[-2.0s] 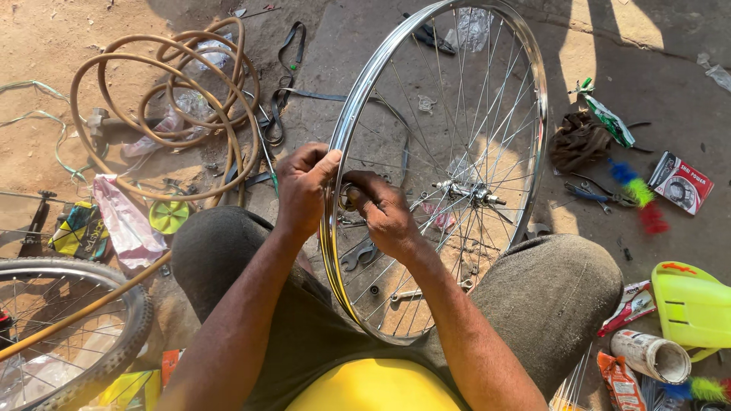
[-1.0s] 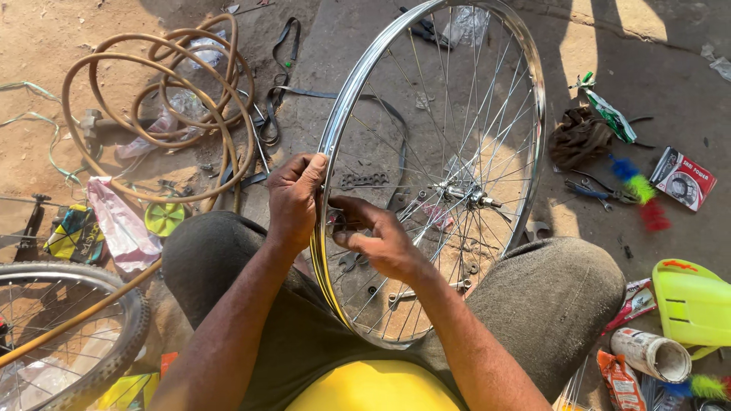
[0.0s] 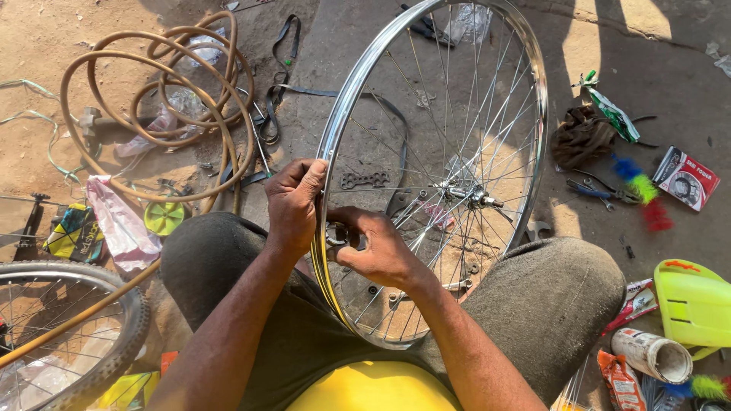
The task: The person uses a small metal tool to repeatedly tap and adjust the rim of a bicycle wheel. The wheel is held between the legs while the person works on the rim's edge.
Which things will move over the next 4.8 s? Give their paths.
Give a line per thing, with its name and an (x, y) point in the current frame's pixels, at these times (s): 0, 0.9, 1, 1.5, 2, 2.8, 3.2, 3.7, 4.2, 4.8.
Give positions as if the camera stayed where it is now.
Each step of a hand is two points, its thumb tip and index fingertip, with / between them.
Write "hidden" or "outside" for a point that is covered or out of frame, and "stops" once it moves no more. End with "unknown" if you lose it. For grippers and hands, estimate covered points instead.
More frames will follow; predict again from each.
right hand: (331, 254)/(321, 218) (341, 231)/(335, 218) (337, 246)/(340, 228) (336, 249)/(333, 222) (338, 240)/(334, 227) (328, 253)/(332, 241) (335, 246)/(335, 229) (337, 251)/(333, 231) (340, 242)/(349, 231) (343, 242)/(341, 221)

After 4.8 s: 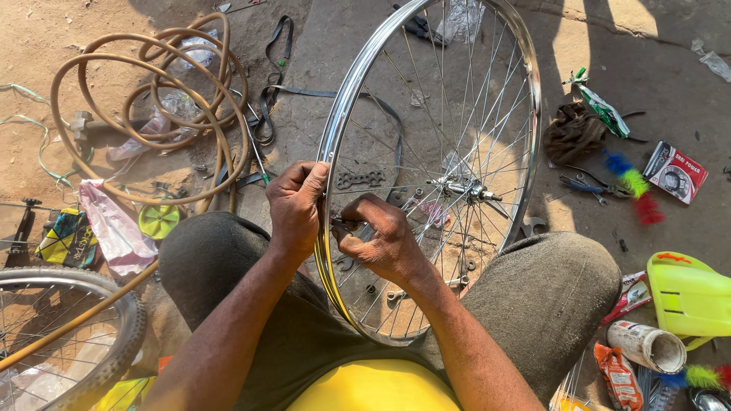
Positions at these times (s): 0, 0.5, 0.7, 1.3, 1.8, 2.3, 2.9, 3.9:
small metal spoke wrench: (340, 226) (341, 227) (341, 231) (341, 230) (362, 218) (345, 217) (341, 225) (342, 225)
right hand: (348, 239)/(346, 218) (348, 223)/(333, 216) (338, 241)/(335, 224) (351, 242)/(328, 222) (358, 227)/(367, 222) (347, 225)/(340, 222) (352, 246)/(357, 235) (348, 223)/(343, 215)

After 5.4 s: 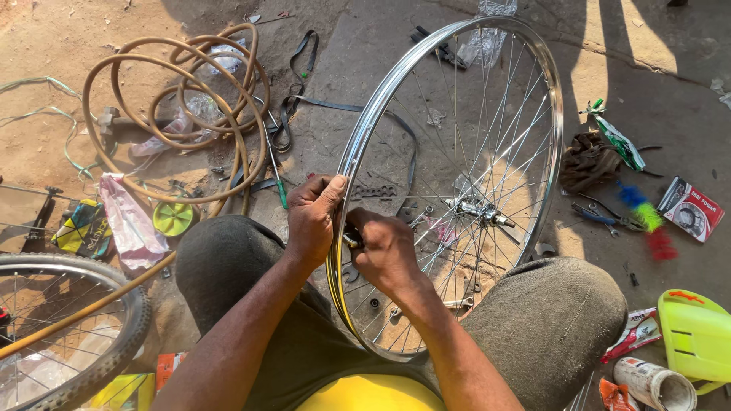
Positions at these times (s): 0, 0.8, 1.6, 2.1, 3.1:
small metal spoke wrench: (352, 237) (361, 231) (372, 226) (363, 228) (364, 237)
right hand: (364, 240)/(359, 234) (351, 258)/(351, 236) (364, 242)/(376, 230) (358, 240)/(367, 227) (359, 234)/(368, 221)

